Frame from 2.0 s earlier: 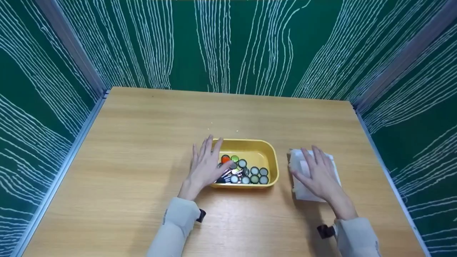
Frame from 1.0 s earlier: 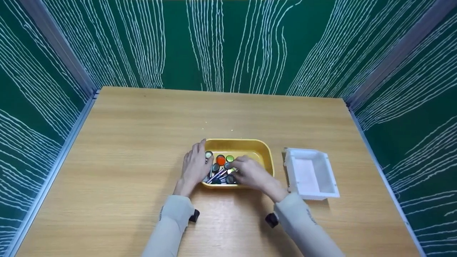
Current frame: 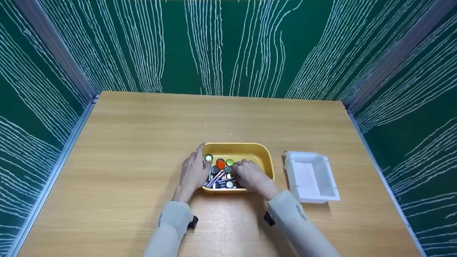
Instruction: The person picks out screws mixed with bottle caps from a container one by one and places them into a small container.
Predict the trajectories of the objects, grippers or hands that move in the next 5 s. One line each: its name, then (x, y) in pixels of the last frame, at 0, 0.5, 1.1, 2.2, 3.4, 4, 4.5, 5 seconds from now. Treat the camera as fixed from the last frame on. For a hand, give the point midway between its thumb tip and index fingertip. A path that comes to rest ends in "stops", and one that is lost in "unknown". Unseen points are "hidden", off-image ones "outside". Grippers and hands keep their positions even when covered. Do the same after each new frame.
silver screw: hidden hidden (239, 158) (304, 145) (301, 176) (304, 183) (307, 189) (307, 189)
right hand: (247, 174) (246, 175) (257, 160) (321, 149) (313, 178) (316, 183) (310, 157) (269, 148)

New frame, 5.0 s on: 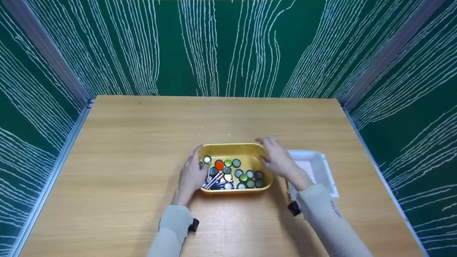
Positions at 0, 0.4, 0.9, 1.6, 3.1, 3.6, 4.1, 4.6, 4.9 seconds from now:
silver screw: hidden hidden hidden hidden (236, 159) (261, 143) (288, 140) (304, 144) (301, 150)
right hand: (267, 147) (242, 172) (243, 178) (244, 177) (254, 162) (276, 147) (302, 145) (322, 150) (318, 155)

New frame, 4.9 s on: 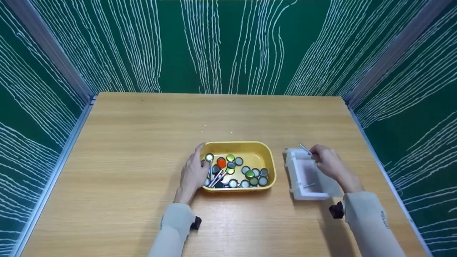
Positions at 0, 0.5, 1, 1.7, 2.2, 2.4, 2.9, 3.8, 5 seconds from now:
silver screw: (305, 149) hidden hidden (307, 184) stops
right hand: (321, 154) (314, 168) (313, 177) (315, 164) (295, 145) (278, 143) (244, 161) (239, 175) (248, 159)

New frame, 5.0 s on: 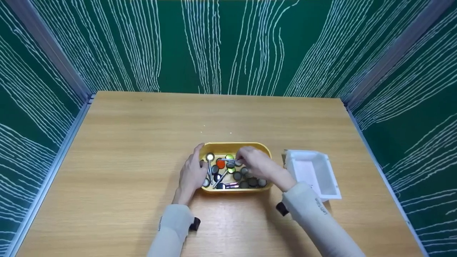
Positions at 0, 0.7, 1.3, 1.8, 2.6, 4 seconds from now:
silver screw: (228, 160) (260, 139) (288, 138) (302, 146) hidden (305, 183)
right hand: (247, 159) (276, 142) (306, 142) (317, 153) (312, 171) (302, 152)

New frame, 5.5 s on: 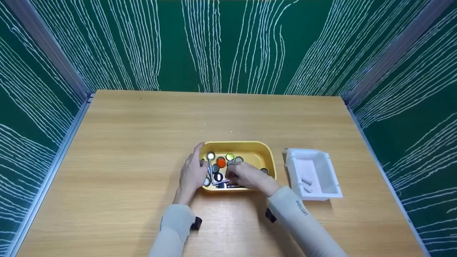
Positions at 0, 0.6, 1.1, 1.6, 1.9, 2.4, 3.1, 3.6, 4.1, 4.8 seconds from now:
silver screw: (222, 181) (226, 175) (230, 169) (249, 153) (264, 147) (288, 143) (301, 149) (302, 157) (302, 166) hidden
right hand: (236, 180) (239, 179) (246, 168) (265, 154) (279, 148) (302, 145) (317, 154) (317, 160) (315, 166) (312, 174)

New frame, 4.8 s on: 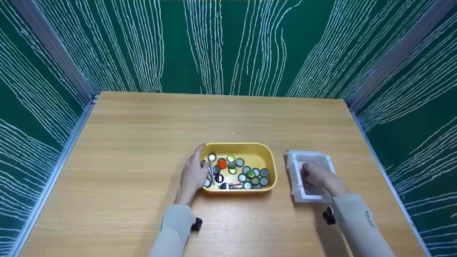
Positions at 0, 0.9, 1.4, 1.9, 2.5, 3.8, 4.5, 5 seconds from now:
silver screw: hidden hidden (235, 184) (235, 184) hidden (235, 165) (263, 146) (284, 143)
right hand: (314, 176) (313, 161) (282, 150) (252, 172) (241, 182) (251, 165) (278, 149) (298, 147)

